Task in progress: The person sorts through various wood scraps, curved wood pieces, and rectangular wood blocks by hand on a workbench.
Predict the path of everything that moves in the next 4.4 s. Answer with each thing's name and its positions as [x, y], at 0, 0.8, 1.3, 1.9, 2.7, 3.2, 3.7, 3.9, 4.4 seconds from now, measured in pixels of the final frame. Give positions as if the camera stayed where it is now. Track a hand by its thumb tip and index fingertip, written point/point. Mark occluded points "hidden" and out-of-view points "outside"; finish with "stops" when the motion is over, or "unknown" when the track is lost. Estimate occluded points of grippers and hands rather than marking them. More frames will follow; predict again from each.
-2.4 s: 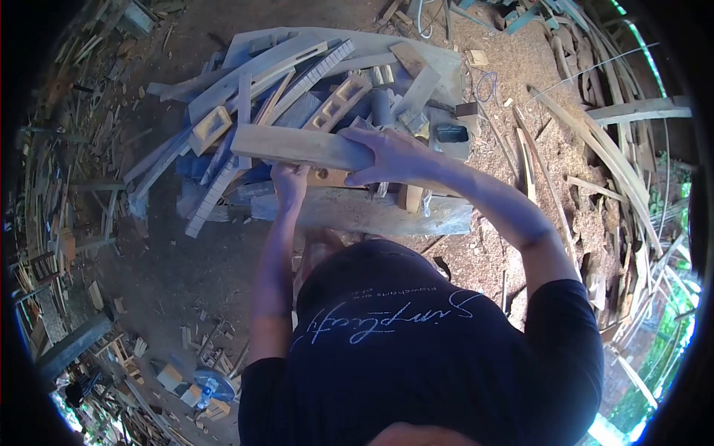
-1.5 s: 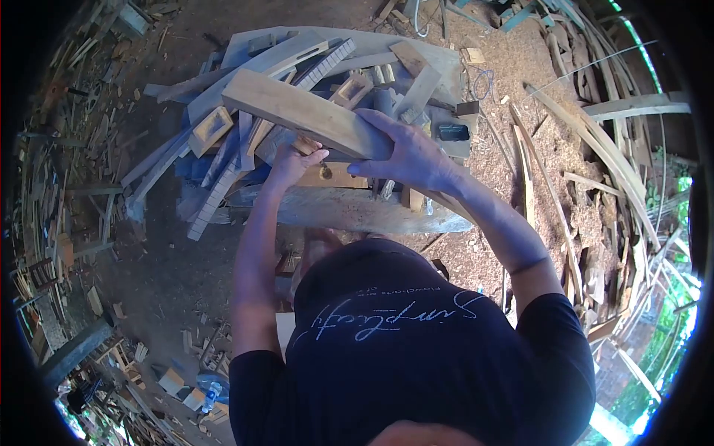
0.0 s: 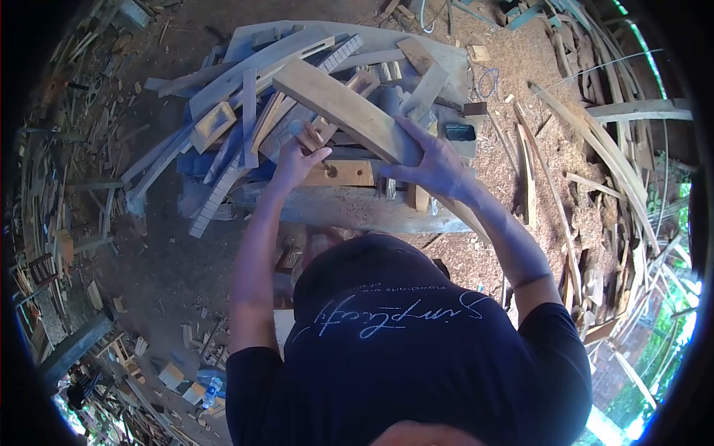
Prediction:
long curved wood piece: [377, 132] [372, 133] [391, 141] [385, 150] [382, 145] [355, 167] [396, 134] [403, 130] [383, 144]
short round dowel tool: [309, 137] [318, 142] [304, 146] [323, 172] [304, 162] [286, 174] [288, 157] [294, 157] [323, 147]
left hand: [328, 150]/[318, 141] [336, 156]/[329, 145] [328, 154]/[320, 147] [341, 165]/[330, 160] [323, 156]/[311, 155] [297, 152]/[288, 154] [309, 144]/[306, 152] [315, 145]/[307, 149] [342, 144]/[327, 139]
right hand: [385, 172]/[400, 113] [388, 190]/[391, 123] [397, 181]/[404, 133] [395, 194]/[400, 143] [400, 206]/[409, 131] [363, 191]/[356, 138] [410, 176]/[418, 123] [416, 175]/[424, 123] [405, 183]/[408, 133]

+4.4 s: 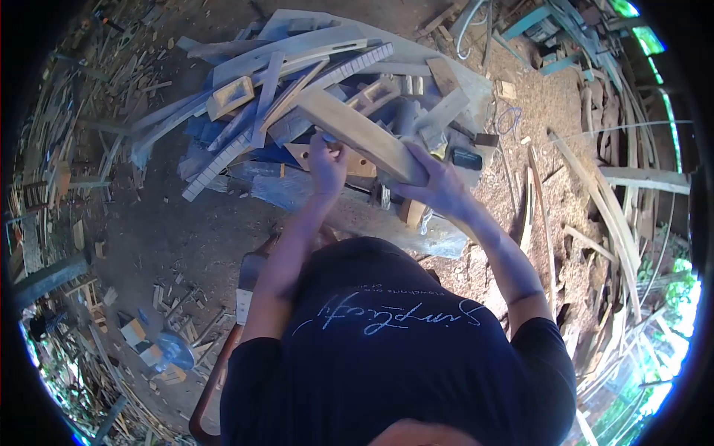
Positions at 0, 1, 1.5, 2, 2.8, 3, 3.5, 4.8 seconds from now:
long curved wood piece: [385, 151] [444, 145] [407, 123] [390, 169] [449, 184] [470, 184] [432, 168] [358, 171]
short round dowel tool: [328, 142] [385, 160] [337, 135] [344, 150] [379, 179] [383, 179] [360, 161] [275, 171]
left hand: [347, 143]/[334, 135] [374, 170]/[369, 149] [342, 148]/[337, 130] [351, 159]/[346, 141] [371, 189]/[376, 168] [365, 186]/[370, 164] [349, 171]/[348, 153] [305, 160]/[300, 158]
right hand: [398, 193]/[413, 145] [435, 194]/[454, 157] [399, 201]/[425, 140] [396, 212]/[415, 164] [431, 222]/[451, 194] [447, 232]/[472, 198] [407, 227]/[432, 185] [369, 204]/[369, 155]

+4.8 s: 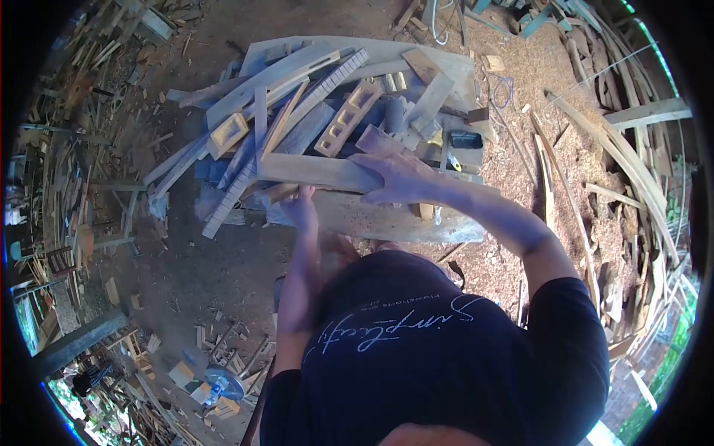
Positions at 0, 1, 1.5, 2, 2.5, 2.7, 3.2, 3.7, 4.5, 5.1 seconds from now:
long curved wood piece: [351, 175] [336, 174] [318, 152] [325, 151] [336, 152] [320, 151] [342, 148] [365, 147] [360, 122] [321, 133]
short round dowel tool: [279, 193] hidden hidden hidden [290, 161] [289, 160] [287, 156] [304, 157] [304, 168] [312, 164]
left hand: [304, 178]/[300, 177] [296, 170]/[294, 167] [324, 170]/[321, 163] [320, 164]/[317, 152] [318, 161]/[312, 145] [316, 164]/[309, 147] [313, 159]/[304, 151] [326, 158]/[312, 156] [328, 157]/[316, 164] [330, 161]/[318, 154]
right hand: [369, 204]/[358, 157] [357, 194]/[337, 151] [350, 190]/[333, 121] [349, 192]/[337, 132] [349, 177]/[345, 130] [336, 187]/[332, 130] [350, 177]/[353, 126] [375, 186]/[385, 136] [378, 176]/[390, 111] [368, 190]/[361, 121]

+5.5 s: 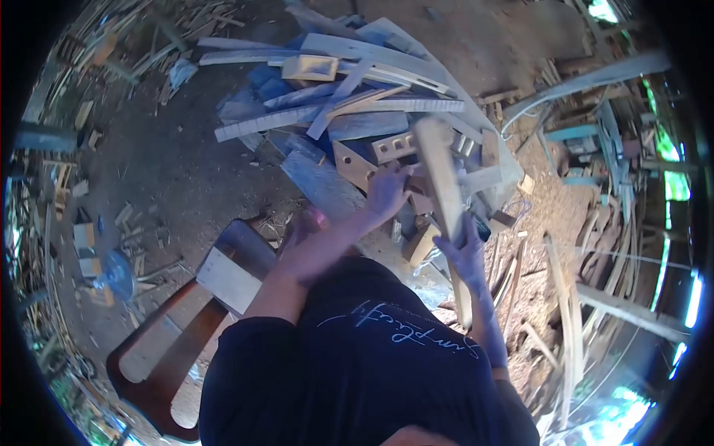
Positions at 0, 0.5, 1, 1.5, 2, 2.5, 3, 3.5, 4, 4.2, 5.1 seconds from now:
long curved wood piece: [446, 201] [508, 247] [446, 245] [484, 251] [475, 219] [429, 168] [438, 162] [425, 190] [468, 221] [458, 224] [430, 219]
short round dowel tool: [411, 178] [419, 208] [419, 208] [426, 221] [411, 187] [372, 147] [379, 155] [388, 166] [408, 222] [409, 218] [351, 157]
left hand: [407, 188]/[409, 171] [403, 208]/[413, 188] [405, 204]/[414, 187] [410, 219]/[423, 200] [406, 190]/[408, 179] [387, 165]/[381, 158] [391, 172]/[392, 160] [396, 177]/[397, 165] [398, 220]/[404, 210] [398, 215]/[403, 205] [354, 164]/[352, 156]
right hand: [437, 240]/[462, 214] [464, 284]/[492, 259] [428, 276]/[450, 256] [458, 279]/[476, 261] [454, 258]/[478, 232] [423, 211]/[452, 174] [415, 225]/[454, 179] [414, 239]/[448, 201] [445, 254]/[471, 232] [436, 263]/[464, 237] [415, 257]/[444, 234]

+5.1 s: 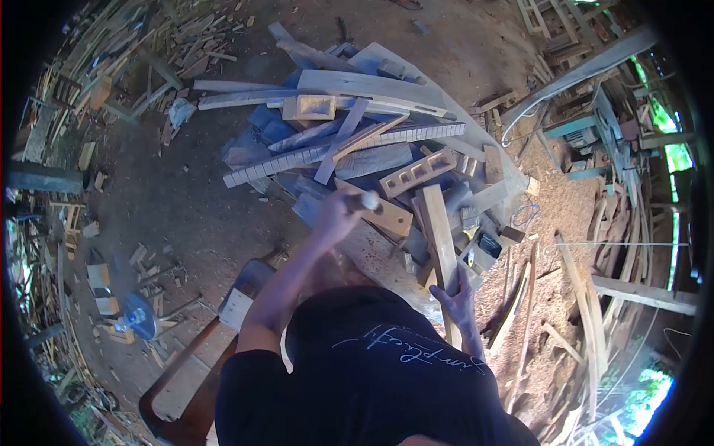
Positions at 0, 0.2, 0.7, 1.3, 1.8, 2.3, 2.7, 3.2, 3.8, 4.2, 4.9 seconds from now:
long curved wood piece: [442, 251] [437, 258] [421, 249] [437, 261] [467, 323] [486, 331] [471, 289] [446, 274] [466, 287] [458, 277] [446, 261]
short round dowel tool: [361, 202] [314, 196] [319, 195] [334, 185] [411, 231] [470, 267] [366, 167] [388, 157] [411, 147] [342, 146] [344, 124]
thin narrow wood sticks: [369, 135] [369, 135] [369, 135] [369, 135] [369, 135] [369, 135] [369, 135] [373, 134] [435, 159] stops
flat grey wood slat: [341, 140] [341, 140] [341, 140] [341, 140] [341, 140] [341, 140] [341, 140] [343, 136] [344, 137] [344, 124] [366, 125]
small rectangular wood block: [428, 274] [413, 263] [374, 236] [334, 207] [441, 271] [433, 271] stops
left hand: [365, 208]/[362, 201] [307, 201]/[306, 186] [304, 201]/[314, 180] [336, 195]/[333, 206] [454, 284]/[446, 277] [469, 281]/[462, 274] [375, 180]/[363, 169] [347, 156]/[338, 142] [412, 158]/[400, 147] [350, 155]/[327, 140] [340, 132]/[332, 118]
right hand: [431, 289]/[456, 263] [425, 296]/[450, 273] [409, 283]/[434, 260] [420, 291]/[445, 276] [449, 340]/[465, 330] [465, 346]/[481, 338] [455, 319]/[474, 303] [427, 305]/[453, 288] [440, 314]/[464, 304] [432, 308]/[456, 296] [423, 294]/[449, 280]

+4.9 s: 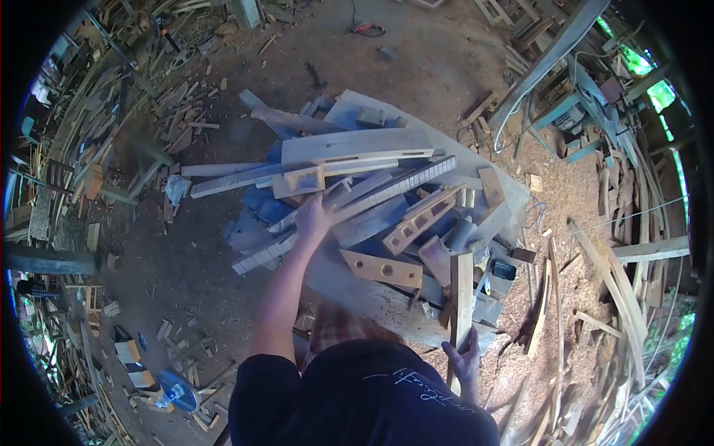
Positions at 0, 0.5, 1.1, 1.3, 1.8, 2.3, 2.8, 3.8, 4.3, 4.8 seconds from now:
long curved wood piece: [461, 309] [447, 314] [445, 323] [454, 320] [476, 318] [487, 332] [482, 324] [445, 294] [395, 276] [379, 269]
short round dowel tool: [335, 196] [335, 198] [419, 293] [416, 288] [429, 288] [438, 294] [433, 296] [364, 257] [350, 251] [354, 253]
left hand: [333, 205]/[322, 192] [337, 204]/[327, 189] [436, 288]/[422, 287] [427, 287]/[419, 284] [430, 285]/[425, 284] [433, 294]/[432, 289] [431, 298]/[427, 292] [388, 265]/[379, 263] [373, 256]/[368, 248] [367, 258]/[349, 242]
right hand: [444, 345]/[467, 324] [431, 347]/[458, 330] [429, 352]/[454, 335] [439, 352]/[465, 331] [457, 358]/[479, 334] [455, 364]/[474, 343] [457, 364]/[479, 342] [440, 342]/[469, 310] [411, 324]/[427, 289] [406, 323]/[424, 279]

